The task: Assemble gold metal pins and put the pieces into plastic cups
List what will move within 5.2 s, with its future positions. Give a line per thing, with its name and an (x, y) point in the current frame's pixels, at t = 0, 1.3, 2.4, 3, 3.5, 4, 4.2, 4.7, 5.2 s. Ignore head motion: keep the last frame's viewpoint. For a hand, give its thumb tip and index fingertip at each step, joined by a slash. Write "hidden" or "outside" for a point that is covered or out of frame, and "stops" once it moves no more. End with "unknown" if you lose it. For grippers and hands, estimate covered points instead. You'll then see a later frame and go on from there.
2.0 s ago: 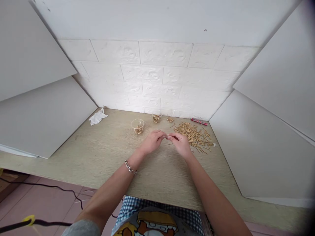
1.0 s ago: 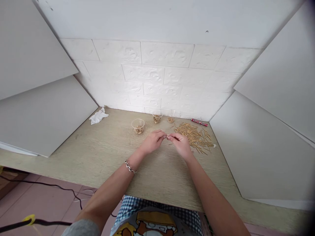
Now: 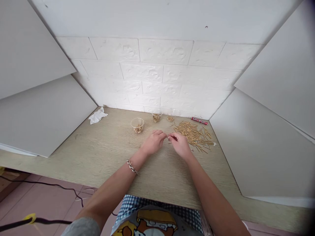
small gold metal pin assembly: (167, 136) (155, 114) hidden hidden hidden hidden hidden hidden hidden
left hand: (165, 138)/(166, 140) (166, 140)/(167, 142) (157, 129)/(158, 131) (159, 133)/(160, 134) (159, 133)/(161, 134) (161, 134)/(162, 135) (163, 134)/(163, 135) (168, 135)/(169, 137) (167, 135)/(169, 137)
right hand: (169, 137)/(167, 138) (154, 116)/(155, 117) (161, 115)/(159, 118) (164, 141)/(160, 137) (168, 138)/(164, 135) (166, 139)/(164, 138) (167, 138)/(164, 139) (170, 135)/(167, 134) (170, 134)/(167, 134)

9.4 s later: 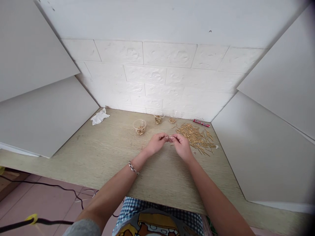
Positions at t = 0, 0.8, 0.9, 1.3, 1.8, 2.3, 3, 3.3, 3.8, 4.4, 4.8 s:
right hand: (172, 137)/(170, 139) (173, 136)/(174, 143) stops

